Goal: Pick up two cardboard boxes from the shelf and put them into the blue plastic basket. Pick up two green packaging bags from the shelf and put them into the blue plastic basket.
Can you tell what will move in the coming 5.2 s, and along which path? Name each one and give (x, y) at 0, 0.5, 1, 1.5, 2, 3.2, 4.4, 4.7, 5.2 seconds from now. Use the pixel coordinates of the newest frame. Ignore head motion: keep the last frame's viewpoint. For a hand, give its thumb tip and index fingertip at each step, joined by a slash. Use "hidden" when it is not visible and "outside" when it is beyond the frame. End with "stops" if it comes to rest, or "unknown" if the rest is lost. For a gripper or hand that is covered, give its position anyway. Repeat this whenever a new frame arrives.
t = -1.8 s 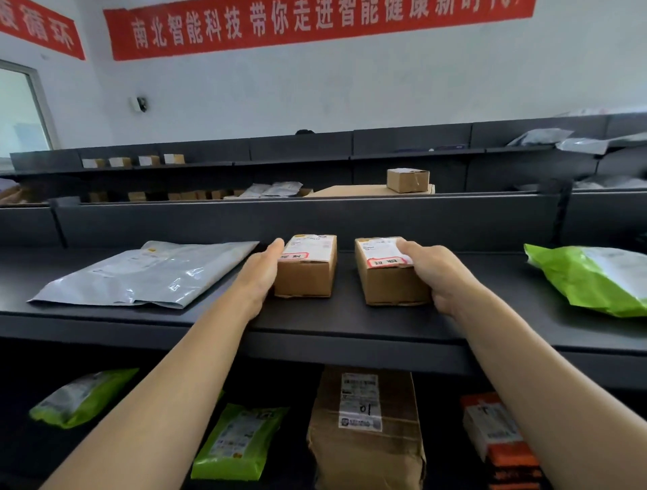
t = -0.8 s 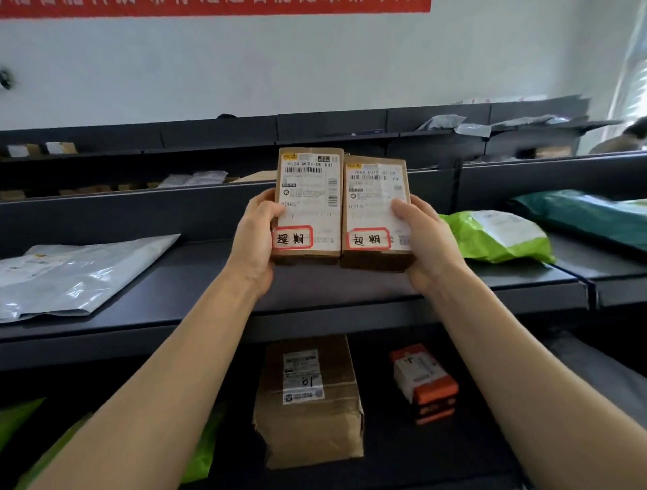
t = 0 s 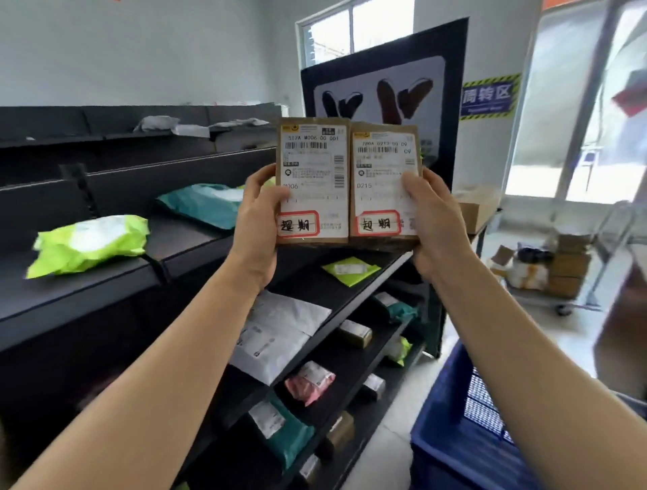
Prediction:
taller small cardboard box: (313, 182) (504, 189) (517, 220) (536, 257) (503, 340) (470, 430) (489, 308) hidden hidden
shorter small cardboard box: (384, 185) (575, 198) (568, 229) (577, 264) (534, 354) (492, 439) (499, 311) hidden hidden
left hand: (287, 192)/(286, 169) (476, 195)/(477, 180) (497, 225)/(499, 214) (516, 264)/(517, 255) (490, 342)/(487, 337) (460, 437)/(460, 430) (492, 247)/(493, 246) (480, 162)/(481, 161) (432, 81)/(434, 82)
right hand: (400, 178)/(397, 170) (599, 194)/(599, 187) (577, 237)/(586, 225) (583, 273)/(588, 269) (539, 360)/(547, 361) (491, 456)/(490, 445) (498, 249)/(494, 248) (492, 162)/(489, 161) (465, 79)/(462, 77)

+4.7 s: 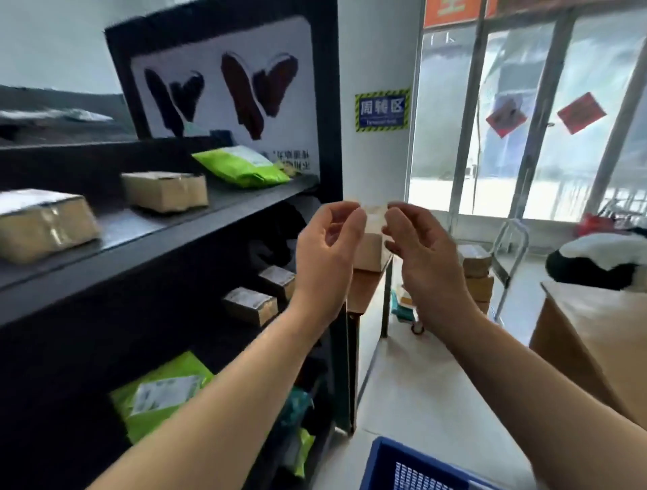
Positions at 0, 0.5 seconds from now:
right hand: (389, 210)/(383, 209) outside

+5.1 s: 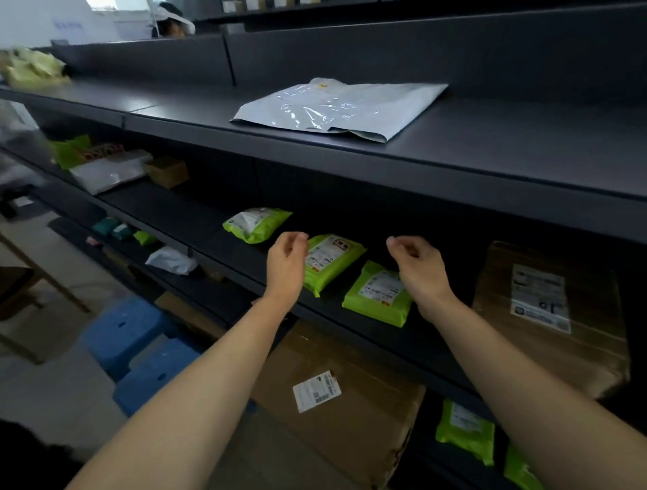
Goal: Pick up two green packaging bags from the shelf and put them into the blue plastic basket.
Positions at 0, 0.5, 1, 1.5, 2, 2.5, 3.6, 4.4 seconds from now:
narrow green mailer bag: (330, 260) (330, 260) (326, 264) (332, 275) (353, 278) (573, 390) hidden hidden
squarish green mailer bag: (379, 293) (379, 293) (379, 290) (377, 290) (425, 292) outside hidden hidden
left hand: (302, 233)/(311, 235) (302, 233)/(306, 234) (322, 256)/(304, 248) (327, 267)/(330, 266) (344, 276)/(348, 265) (550, 383)/(555, 357) unknown
right hand: (391, 235)/(392, 238) (382, 266)/(412, 270) (383, 290)/(397, 299) (392, 300)/(393, 304) (445, 310)/(453, 309) outside unknown

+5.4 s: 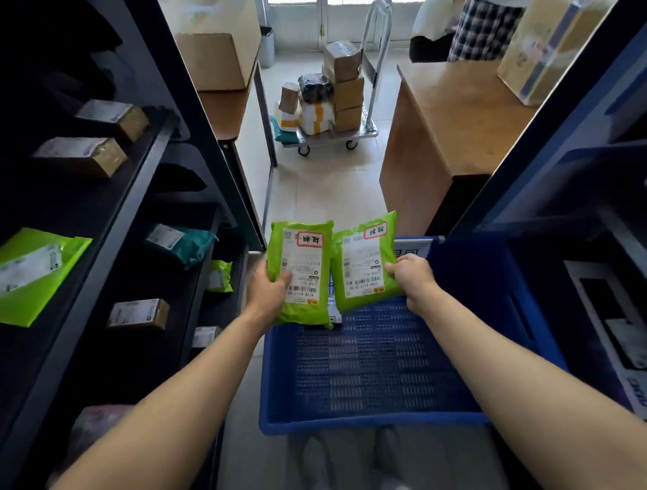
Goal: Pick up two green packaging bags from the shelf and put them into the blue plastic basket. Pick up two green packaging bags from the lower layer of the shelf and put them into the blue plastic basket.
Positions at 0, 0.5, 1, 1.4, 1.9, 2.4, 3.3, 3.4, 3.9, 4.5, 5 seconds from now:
narrow green mailer bag: (301, 273) (317, 299) (315, 341) (314, 345) (311, 344) (315, 317) hidden hidden hidden hidden hidden
squarish green mailer bag: (365, 262) (355, 297) (350, 330) (340, 342) (339, 341) (337, 314) hidden hidden hidden hidden hidden
left hand: (290, 268)/(286, 262) (308, 299)/(306, 298) (308, 339)/(304, 338) (308, 345)/(307, 346) (306, 348)/(307, 342) (311, 262)/(316, 256) unknown
right hand: (387, 266)/(387, 265) (370, 301)/(374, 301) (360, 334)/(362, 334) (351, 347)/(352, 346) (349, 345)/(347, 345) (324, 260)/(320, 260) unknown

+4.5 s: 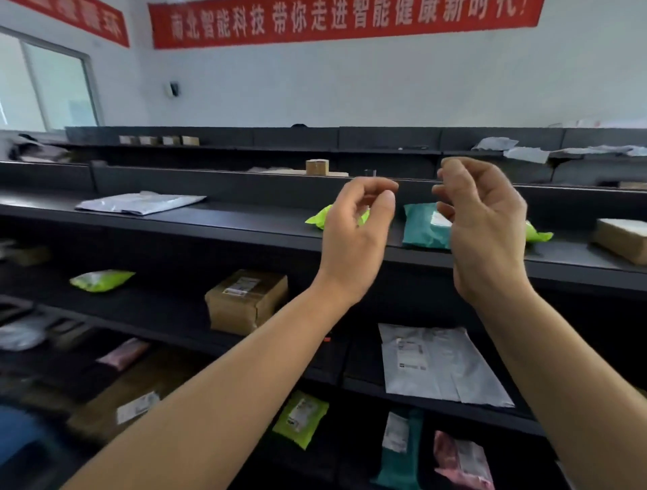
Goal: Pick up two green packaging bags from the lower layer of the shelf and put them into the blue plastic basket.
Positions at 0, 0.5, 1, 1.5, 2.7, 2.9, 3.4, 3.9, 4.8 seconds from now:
small puffy green mailer bag: hidden (255, 401) (255, 401) (255, 401) (255, 401) (255, 401) (255, 401) (260, 403) (268, 408)
wide green mailer bag: (300, 417) (300, 417) (300, 417) (300, 417) (300, 417) (300, 417) (300, 417) (301, 421) (306, 436)
left hand: (387, 193)/(398, 188) (240, 234)/(250, 228) (176, 298)/(186, 293) (201, 340)/(208, 338) (234, 378)/(237, 379) (239, 394)/(242, 394) (248, 404)/(241, 405) (264, 409)/(258, 408) (260, 413)/(262, 408)
right hand: (451, 158)/(441, 162) (293, 216)/(288, 218) (220, 287)/(215, 286) (239, 335)/(235, 336) (271, 387)/(275, 398) (280, 399)/(290, 409) (297, 419)/(312, 428) (306, 423)/(315, 428) (315, 452)/(314, 445)

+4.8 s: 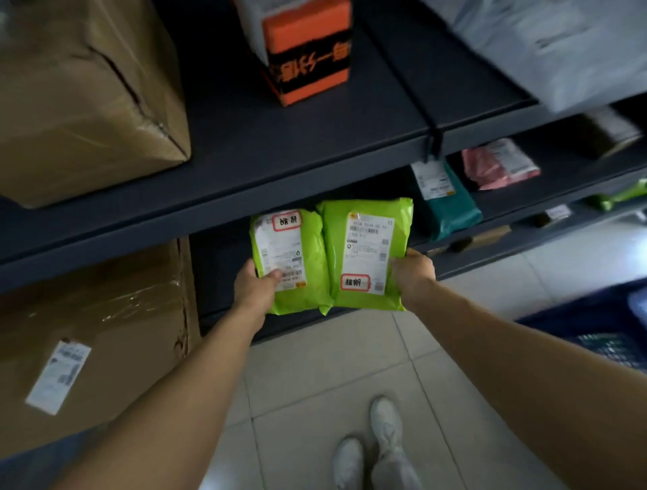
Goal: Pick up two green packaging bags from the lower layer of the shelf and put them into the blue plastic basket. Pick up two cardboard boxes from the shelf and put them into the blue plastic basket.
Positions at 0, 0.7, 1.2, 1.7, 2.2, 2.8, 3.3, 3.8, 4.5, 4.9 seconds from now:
small puffy green mailer bag: (290, 261) outside outside outside outside outside outside outside outside outside
wide green mailer bag: (366, 254) outside hidden hidden outside outside outside outside outside outside
left hand: (279, 271)/(274, 263) outside outside outside outside outside outside outside outside unknown
right hand: (397, 266)/(385, 258) outside unknown

